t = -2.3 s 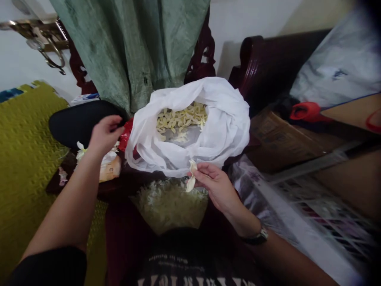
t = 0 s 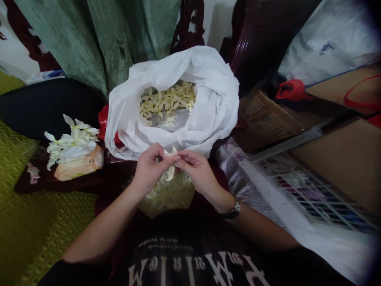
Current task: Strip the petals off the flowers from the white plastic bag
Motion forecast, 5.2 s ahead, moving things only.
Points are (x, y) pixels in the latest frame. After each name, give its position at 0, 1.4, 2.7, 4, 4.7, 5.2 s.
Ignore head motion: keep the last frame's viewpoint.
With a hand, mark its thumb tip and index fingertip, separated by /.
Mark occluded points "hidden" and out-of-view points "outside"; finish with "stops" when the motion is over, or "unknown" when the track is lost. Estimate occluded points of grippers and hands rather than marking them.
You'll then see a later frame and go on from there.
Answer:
pale yellow flower: (171, 164) (178, 155) (182, 150) (178, 152) (177, 161) (170, 165)
left hand: (179, 157)/(166, 165) (171, 152)/(160, 161) (164, 150)/(158, 157) (165, 149)/(158, 156) (164, 160)/(153, 165) (170, 163)/(170, 159)
right hand: (175, 159)/(173, 158) (185, 149)/(185, 152) (191, 144)/(190, 147) (187, 144)/(187, 150) (178, 152)/(177, 153) (170, 161)/(174, 159)

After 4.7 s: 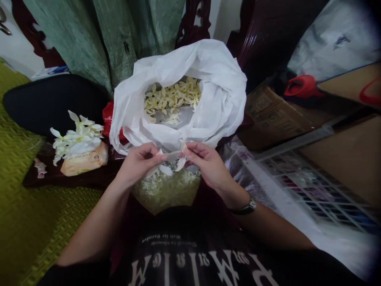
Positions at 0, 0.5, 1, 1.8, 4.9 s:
pale yellow flower: (182, 158) (175, 162) (172, 164) hidden hidden
left hand: (169, 157)/(158, 162) (175, 160)/(175, 156) (177, 155)/(166, 162) (167, 112)/(166, 112) (197, 115)/(195, 87)
right hand: (184, 149)/(182, 150) (175, 158)/(178, 156) (175, 159)/(175, 158) (202, 157)/(197, 158) (193, 104)/(174, 95)

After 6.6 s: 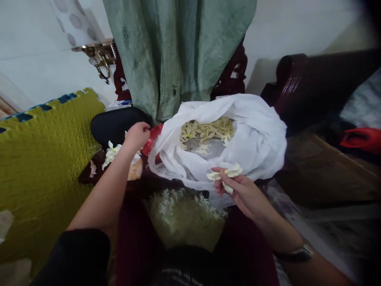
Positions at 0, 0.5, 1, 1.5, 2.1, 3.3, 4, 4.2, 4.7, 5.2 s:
pale yellow flower: (226, 176) (216, 181) (215, 181) (210, 175) (209, 175) (210, 179) (220, 181) (221, 181) (214, 189) (212, 195)
right hand: (220, 172)/(212, 170) (212, 182)/(202, 174) (212, 182)/(211, 191) (206, 183)/(207, 190) (202, 185)/(207, 194) (212, 178)/(207, 177) (222, 179)/(218, 178) (224, 180)/(220, 175) (214, 187)/(212, 189) (213, 192)/(211, 193)

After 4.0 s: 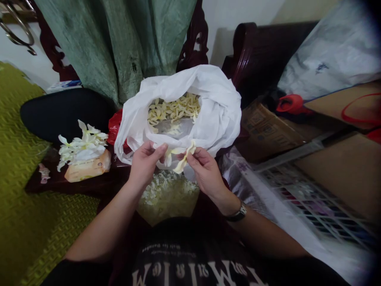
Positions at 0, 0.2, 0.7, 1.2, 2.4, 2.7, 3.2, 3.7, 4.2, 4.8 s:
pale yellow flower: (185, 158) (186, 158) (180, 167) (181, 172) (195, 160) (175, 172) (183, 166) (176, 171) (184, 163) (177, 169)
left hand: (166, 146)/(160, 154) (170, 150)/(159, 157) (174, 161)/(161, 165) (169, 183)/(158, 184) (166, 168)/(157, 167) (178, 167)/(180, 164) (169, 164)/(161, 166) (181, 164)/(182, 162) (172, 160)/(162, 164) (181, 164)/(182, 160)
right hand: (187, 155)/(184, 156) (188, 157)/(185, 152) (181, 165)/(180, 167) (180, 170)/(180, 171) (197, 156)/(197, 155) (176, 172)/(174, 169) (187, 160)/(185, 161) (178, 168)/(178, 166) (187, 158)/(185, 159) (179, 165)/(178, 162)

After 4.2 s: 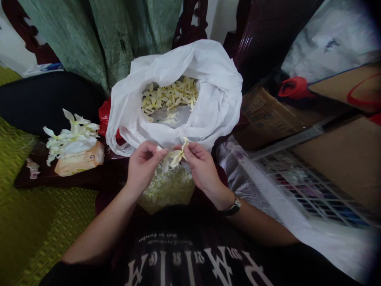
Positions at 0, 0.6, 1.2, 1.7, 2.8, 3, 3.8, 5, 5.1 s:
pale yellow flower: (180, 153) (172, 159) (190, 147) (172, 159) (181, 153) (184, 152) (186, 150) (174, 159) (174, 157)
left hand: (167, 151)/(157, 155) (177, 154)/(178, 150) (159, 147)/(151, 151) (179, 152)/(171, 160) (173, 151)/(159, 158) (169, 160)/(162, 159) (169, 155)/(157, 155) (180, 150)/(174, 156) (181, 151)/(168, 159)
right hand: (184, 147)/(182, 149) (175, 156)/(174, 153) (193, 141)/(192, 142) (176, 154)/(178, 151) (183, 149)/(181, 150) (186, 147)/(184, 147) (188, 144)/(186, 146) (177, 154)/(175, 154) (177, 155)/(175, 155)

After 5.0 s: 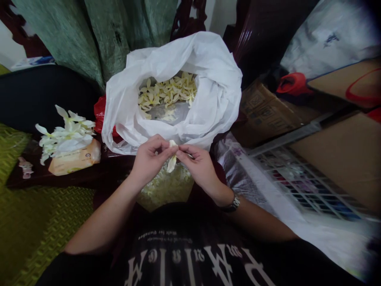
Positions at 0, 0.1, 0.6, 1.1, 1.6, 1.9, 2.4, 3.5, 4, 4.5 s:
pale yellow flower: (173, 156) (172, 155) (181, 149) (173, 154) (174, 157) (172, 157) (180, 148) hidden hidden hidden
left hand: (179, 147)/(172, 154) (180, 148)/(167, 156) (172, 159)/(166, 149) (178, 149)/(163, 153) (177, 151)/(177, 148) (180, 148)/(168, 155) (169, 155)/(164, 148) (151, 115)/(155, 116) (151, 122)/(152, 119) (156, 102)/(153, 105)
right hand: (175, 152)/(173, 151) (176, 153)/(173, 152) (183, 145)/(182, 145) (177, 151)/(175, 152) (175, 153)/(174, 154) (175, 154)/(173, 154) (184, 144)/(184, 147) unknown

